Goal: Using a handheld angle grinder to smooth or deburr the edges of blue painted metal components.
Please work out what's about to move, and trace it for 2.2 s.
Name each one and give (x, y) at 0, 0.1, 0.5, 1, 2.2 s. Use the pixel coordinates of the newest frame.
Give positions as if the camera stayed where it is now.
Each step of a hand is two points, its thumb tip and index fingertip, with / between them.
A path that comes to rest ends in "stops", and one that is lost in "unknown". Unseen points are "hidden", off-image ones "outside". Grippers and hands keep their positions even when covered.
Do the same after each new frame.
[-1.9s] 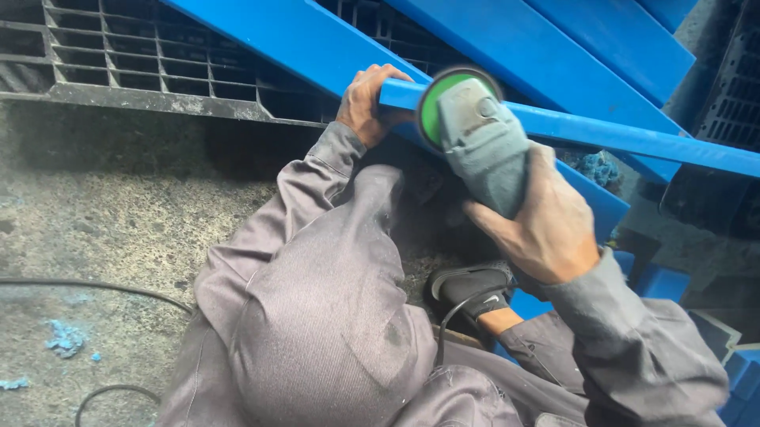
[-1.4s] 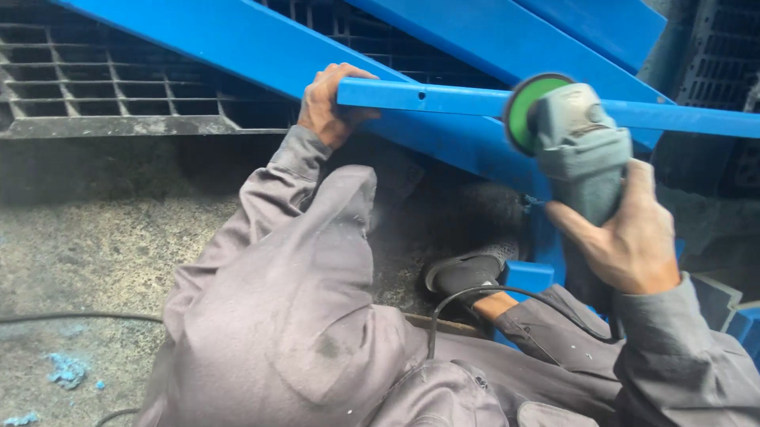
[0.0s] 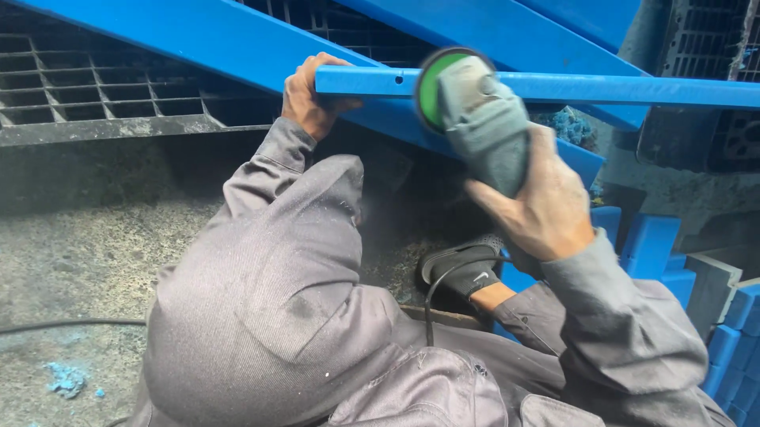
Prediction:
angle grinder with green disc: (487, 136) (554, 156) (439, 122) outside outside
long blue metal bar: (558, 88) (570, 96) (557, 90) (587, 79) (714, 143)
left hand: (365, 103)/(350, 73) (367, 106)/(352, 75) (363, 102)/(350, 72) (363, 90)/(364, 55) (596, 111)/(667, 52)
right hand: (476, 188)/(527, 130) (522, 199)/(579, 153) (431, 180)/(480, 117) (756, 197)/outside outside

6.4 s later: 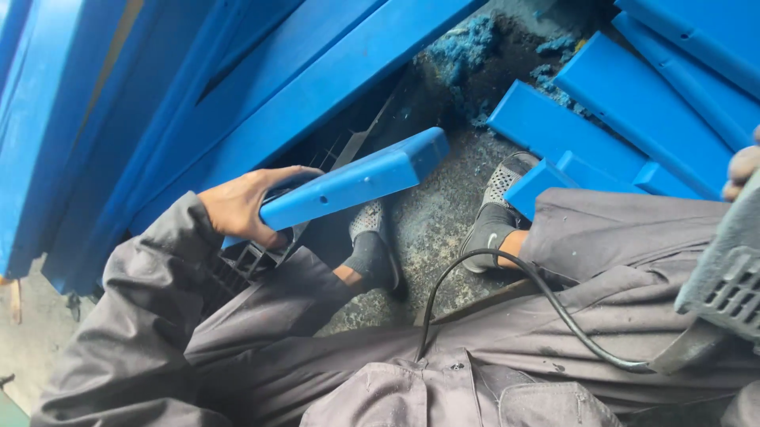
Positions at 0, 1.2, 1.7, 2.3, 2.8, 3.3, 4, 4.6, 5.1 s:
angle grinder with green disc: (730, 261) (515, 180) (555, 166) (638, 191) (630, 183) (581, 174) (274, 203) (445, 119) (472, 151)
long blue metal bar: (332, 196) (298, 174) (303, 163) (249, 194) (263, 193) (222, 226) (208, 243) (223, 233) (221, 234)
left hand: (279, 248)/(325, 182) (260, 222)/(302, 156) (259, 224)/(295, 155) (350, 160)/(355, 123) (301, 195)/(285, 171) (270, 216)/(257, 196) (255, 223)/(232, 218) (256, 226)/(237, 222) (276, 206)/(253, 205)
right hand: (737, 197)/(722, 206) (499, 223)/(516, 97) (532, 185)/(543, 127) (620, 213)/(624, 171) (616, 210)/(616, 173) (560, 211)/(572, 163) (296, 244)/(292, 185) (427, 159)/(463, 108) (455, 183)/(483, 138)

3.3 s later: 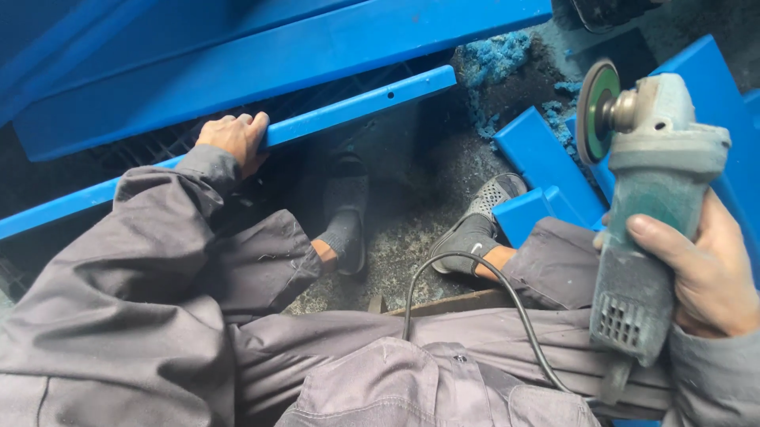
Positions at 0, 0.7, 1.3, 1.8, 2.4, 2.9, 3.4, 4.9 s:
angle grinder with green disc: (655, 196) (316, 141) (523, 110) (557, 148) (564, 132) (586, 136) outside outside
long blue metal bar: (208, 152) (185, 166) (209, 161) (209, 160) (246, 90) (278, 62) (301, 72) (342, 29)
left hand: (267, 157)/(260, 131) (250, 160)/(225, 146) (250, 164)/(230, 153) (286, 148)/(260, 138) (329, 51)/(317, 34) outside (190, 157)/(181, 146) (252, 123)/(228, 109)
right hand: (633, 224)/(639, 185) (327, 194)/(346, 127) (488, 145)/(543, 105) (531, 174)/(567, 139) (535, 160)/(562, 137) (561, 146)/(592, 121) (565, 14)/outside (578, 12)/outside

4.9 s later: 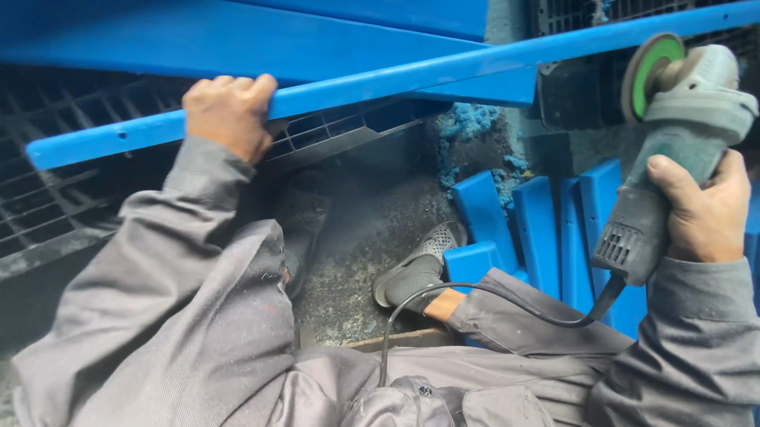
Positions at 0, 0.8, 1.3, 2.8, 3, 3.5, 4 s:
angle grinder with green disc: (677, 148) (484, 124) (227, 176) (326, 150) (469, 137) (658, 326) (666, 327)
long blue metal bar: (416, 76) (465, 65) (396, 100) (387, 105) (405, 102) (480, 57) (520, 14)
left hand: (275, 129)/(259, 108) (245, 143)/(223, 120) (244, 146)/(229, 130) (248, 157)/(227, 132) (250, 157)/(230, 132) (278, 117)/(264, 61) (558, 54)/outside
right hand: (656, 160)/(687, 141) (459, 160)/(510, 117) (253, 224)/(257, 152) (327, 196)/(353, 136) (448, 168)/(495, 128) (690, 260)/(665, 262) (676, 322)/(662, 306)

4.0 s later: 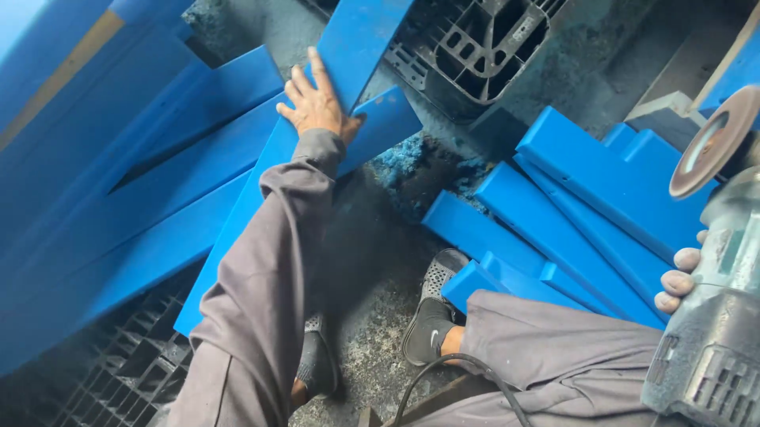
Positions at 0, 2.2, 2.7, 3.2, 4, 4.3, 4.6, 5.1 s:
angle grinder with green disc: (727, 273) hidden hidden hidden (397, 319) (408, 314) (381, 323) (418, 320)
long blue metal bar: hidden (204, 306) (208, 370) (190, 375) (184, 380) (201, 371) stops
left hand: (366, 117)/(306, 48) (271, 279)/(230, 219) (244, 387)/(194, 328) (255, 345)/(181, 354) (256, 347)/(189, 352) stops

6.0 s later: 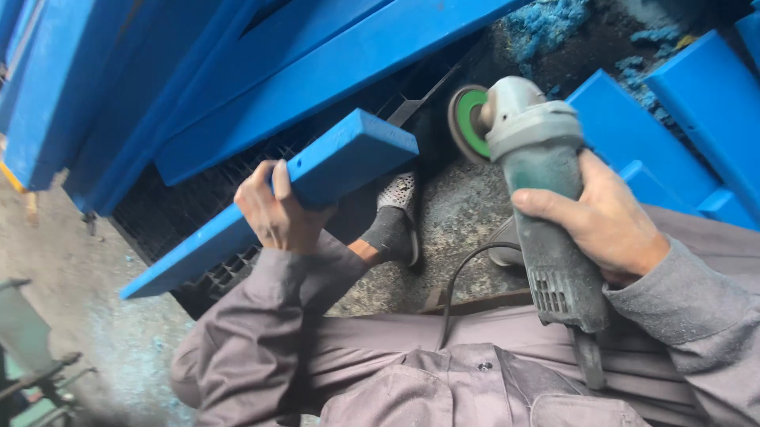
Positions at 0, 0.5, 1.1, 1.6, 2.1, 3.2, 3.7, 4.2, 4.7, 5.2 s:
angle grinder with green disc: (541, 184) (614, 162) (609, 150) (613, 153) (605, 152) (461, 167) (300, 185) (490, 97) (294, 189) (525, 56)
long blue metal bar: (273, 199) (249, 201) (244, 200) (232, 220) (232, 220) (232, 220) (234, 213) (249, 204) (236, 216) (252, 209)
left hand: (330, 191)/(282, 162) (330, 139)/(321, 114) (317, 162)/(288, 160) unknown
right hand: (522, 203)/(536, 169) (599, 178)/(598, 149) (595, 171)/(595, 147) (600, 169)/(591, 150) (597, 173)/(592, 158) (451, 212)/(463, 144) (326, 228)/(318, 168) (472, 138)/(517, 78) (324, 230)/(316, 166) (498, 105)/(556, 37)

